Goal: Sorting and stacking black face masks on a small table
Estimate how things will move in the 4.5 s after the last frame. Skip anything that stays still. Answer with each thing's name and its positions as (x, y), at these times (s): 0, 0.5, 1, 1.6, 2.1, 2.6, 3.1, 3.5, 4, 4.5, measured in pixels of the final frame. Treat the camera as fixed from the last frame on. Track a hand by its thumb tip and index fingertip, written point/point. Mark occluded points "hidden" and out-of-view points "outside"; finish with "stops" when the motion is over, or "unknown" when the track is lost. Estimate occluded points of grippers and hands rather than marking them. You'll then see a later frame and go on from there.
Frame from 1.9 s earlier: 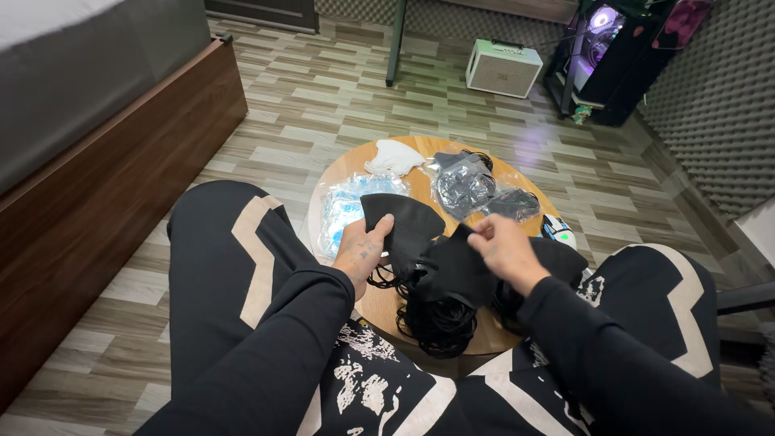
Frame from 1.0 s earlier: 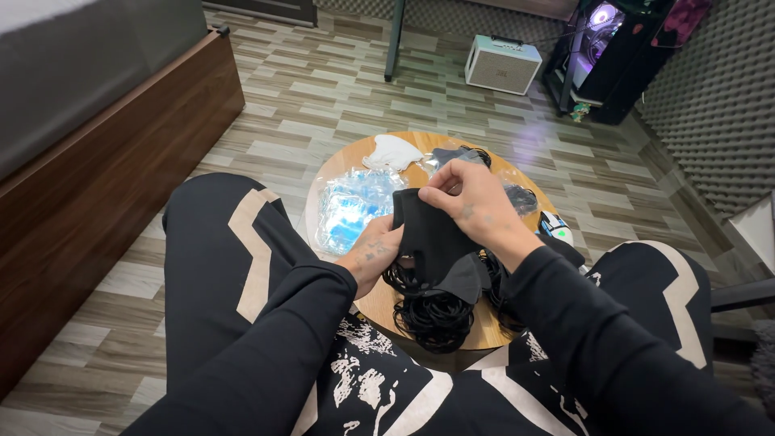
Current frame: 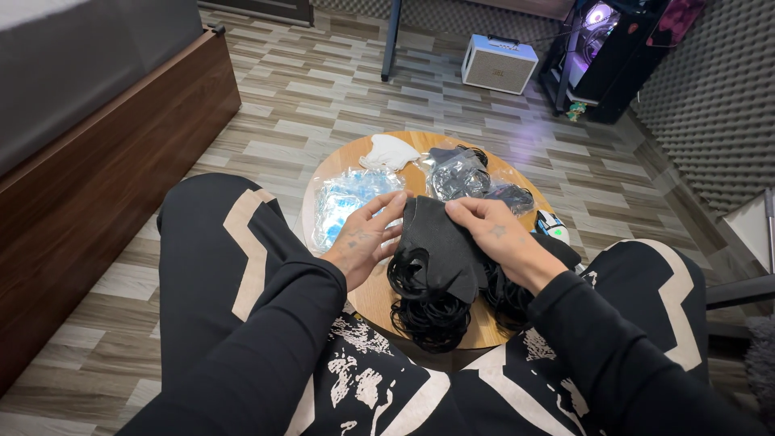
stack of black face masks: (432, 240) (427, 244) (406, 232) (400, 225) (400, 223) (417, 223) (421, 239) (430, 241) stops
black face mask: hidden hidden (447, 271) (439, 263) (451, 257) (514, 242) (442, 240) (438, 242) hidden hidden
left hand: (406, 195)/(411, 196) (406, 198)/(414, 201) (405, 221)/(396, 233) (400, 214)/(386, 220) (400, 214)/(390, 219) (418, 211)/(413, 221) (431, 225)/(434, 235) (433, 216)/(438, 234) (410, 197)/(419, 198) (411, 201)/(417, 202)
right hand: (447, 205)/(437, 213) (436, 211)/(424, 215) (449, 227)/(446, 223) (440, 276)/(460, 243) (469, 238)/(473, 231) (514, 216)/(508, 205) (436, 210)/(448, 204) (437, 210)/(447, 205) (458, 215)/(447, 225) (443, 216)/(432, 227)

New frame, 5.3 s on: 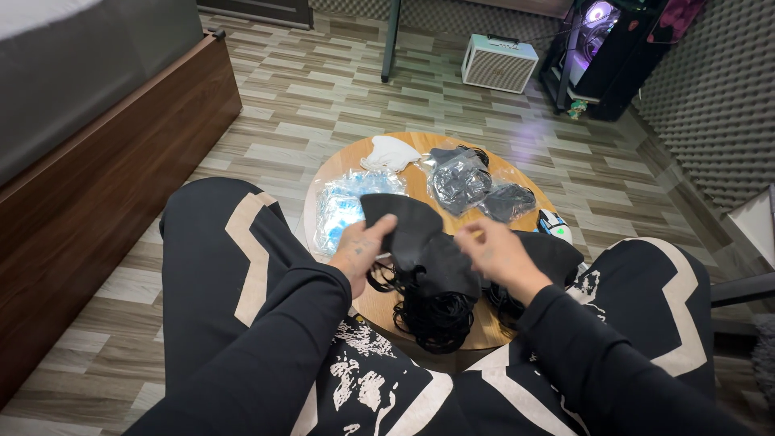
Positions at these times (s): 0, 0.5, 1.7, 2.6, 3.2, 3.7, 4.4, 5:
stack of black face masks: (404, 228) (406, 226) (400, 220) (427, 236) (432, 239) (429, 242) (411, 230) (400, 226)
black face mask: (448, 266) (444, 261) (505, 198) (435, 236) hidden hidden hidden hidden
left hand: (399, 212)/(395, 224) (405, 213)/(397, 222) (394, 207)/(392, 216) (427, 211)/(432, 231) (402, 195)/(409, 190) (396, 191)/(410, 196) (409, 218)/(404, 232) (396, 212)/(393, 220)
right hand: (458, 236)/(462, 234) (444, 279)/(465, 251) (526, 186)/(522, 182) (444, 213)/(451, 204) (455, 210)/(442, 216) (444, 211)/(432, 216) (463, 218)/(456, 228) (441, 273)/(458, 244)

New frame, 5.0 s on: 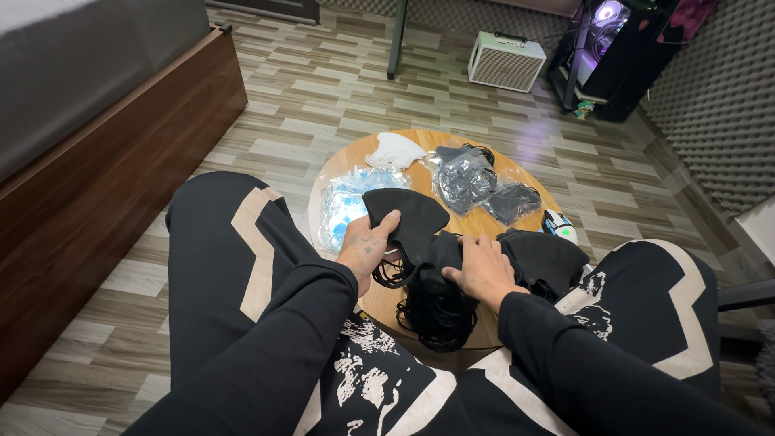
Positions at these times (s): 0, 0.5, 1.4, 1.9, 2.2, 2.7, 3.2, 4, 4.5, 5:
stack of black face masks: (406, 222) (407, 222) (398, 215) (424, 234) (433, 237) (440, 239) (440, 238) (404, 224) stops
black face mask: (446, 254) (450, 249) (494, 237) (445, 236) (442, 237) (444, 241) hidden hidden hidden hidden
left hand: (401, 207)/(398, 216) (403, 207)/(398, 216) (394, 202)/(389, 211) (433, 214)/(429, 239) (418, 192)/(429, 224) (437, 211)/(442, 229) (412, 197)/(418, 194) (397, 212)/(395, 226) stops
right hand: (445, 270)/(462, 242) (448, 263)/(470, 237) (502, 208)/(497, 203) (441, 207)/(447, 203) (439, 207)/(447, 200) (447, 199)/(445, 210) (452, 203)/(445, 215) (459, 233)/(465, 230) (455, 270)/(476, 243) (471, 250)/(485, 242)

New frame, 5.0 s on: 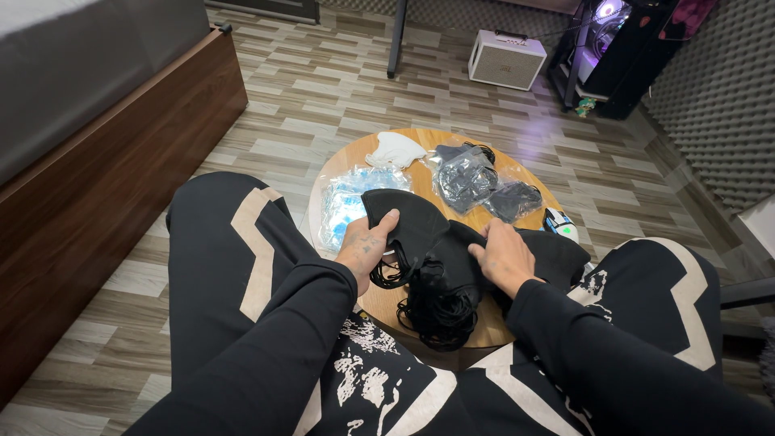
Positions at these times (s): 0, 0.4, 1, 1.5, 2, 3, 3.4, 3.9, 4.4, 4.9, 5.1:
stack of black face masks: (404, 223) (404, 222) (403, 216) (424, 231) (434, 233) (441, 235) (428, 227) (408, 219) stops
black face mask: (457, 252) (466, 248) (502, 195) (445, 233) (442, 234) hidden hidden hidden hidden hidden hidden
left hand: (399, 209)/(398, 221) (402, 208)/(402, 222) (401, 200)/(397, 213) (431, 215)/(429, 235) (437, 211)/(441, 235) (408, 184)/(421, 188) (427, 217)/(422, 228) (405, 211)/(403, 219) stops
right hand: (471, 249)/(485, 240) (485, 235)/(487, 229) (524, 184)/(519, 177) (450, 217)/(457, 210) (443, 205)/(454, 197) (457, 202)/(447, 209) (471, 195)/(460, 209) (451, 270)/(464, 248) (456, 257)/(476, 235) (471, 245)/(479, 239) (478, 235)/(484, 230)

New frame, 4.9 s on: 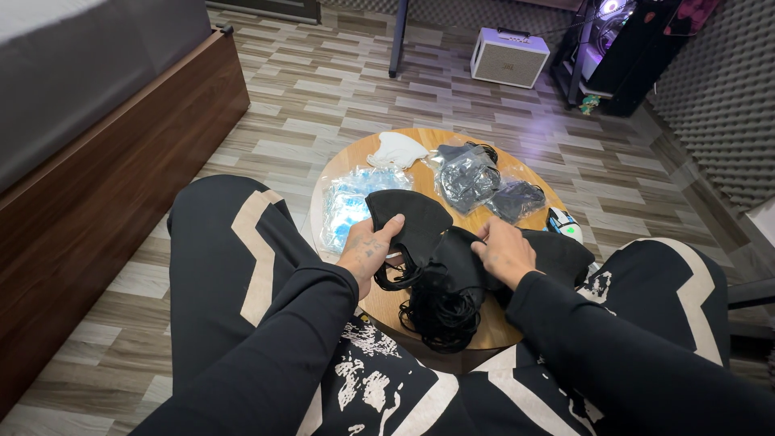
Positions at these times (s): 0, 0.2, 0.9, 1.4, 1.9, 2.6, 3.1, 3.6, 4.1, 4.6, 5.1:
stack of black face masks: (408, 222) (409, 223) (426, 233) (434, 236) (436, 232) (440, 226) (438, 228) (418, 223) (406, 219) stops
black face mask: (457, 257) (466, 252) (450, 238) (444, 234) (442, 233) hidden hidden hidden hidden hidden hidden
black face mask: hidden hidden hidden hidden hidden hidden hidden hidden (449, 254) (458, 251) (469, 241)
left hand: (407, 212)/(403, 219) (406, 212)/(403, 220) (438, 220)/(436, 230) (431, 178)/(434, 214) (432, 209)/(434, 223) (403, 183)/(416, 177) (397, 176)/(416, 176) (418, 211)/(410, 224) (406, 205)/(404, 219) stops
right hand: (474, 246)/(481, 240) (481, 236)/(486, 231) (452, 208)/(454, 201) (446, 205)/(452, 198) (455, 197)/(453, 206) (459, 197)/(449, 208) (455, 195)/(443, 202) (471, 208)/(463, 220) (449, 269)/(473, 241) (470, 251)/(485, 237) (492, 219)/(496, 214)

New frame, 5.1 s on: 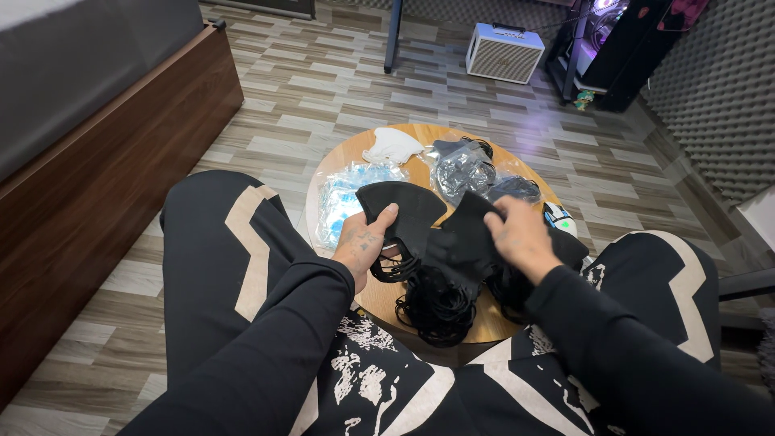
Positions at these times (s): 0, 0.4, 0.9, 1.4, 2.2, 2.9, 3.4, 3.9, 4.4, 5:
stack of black face masks: (401, 214) (398, 208) (420, 225) (431, 224) (434, 226) (434, 229) (399, 213) stops
black face mask: (465, 236) (465, 229) (437, 225) (438, 224) hidden hidden hidden hidden hidden hidden
black face mask: hidden hidden hidden hidden hidden hidden (440, 250) (439, 250) (448, 253) (458, 228)
left hand: (403, 199)/(399, 213) (404, 197)/(397, 210) (431, 204)/(430, 232) (424, 195)/(430, 221) (398, 181)/(412, 178) (435, 215)/(436, 226) (400, 201)/(395, 211) stops
right hand: (487, 214)/(491, 209) (482, 201)/(466, 198) (438, 206)/(445, 192) (441, 187)/(437, 193) (448, 196)/(436, 204) (446, 184)/(438, 193) (442, 268)/(454, 245) (444, 264)/(463, 233) (464, 246)/(472, 240) (487, 209)/(484, 202)

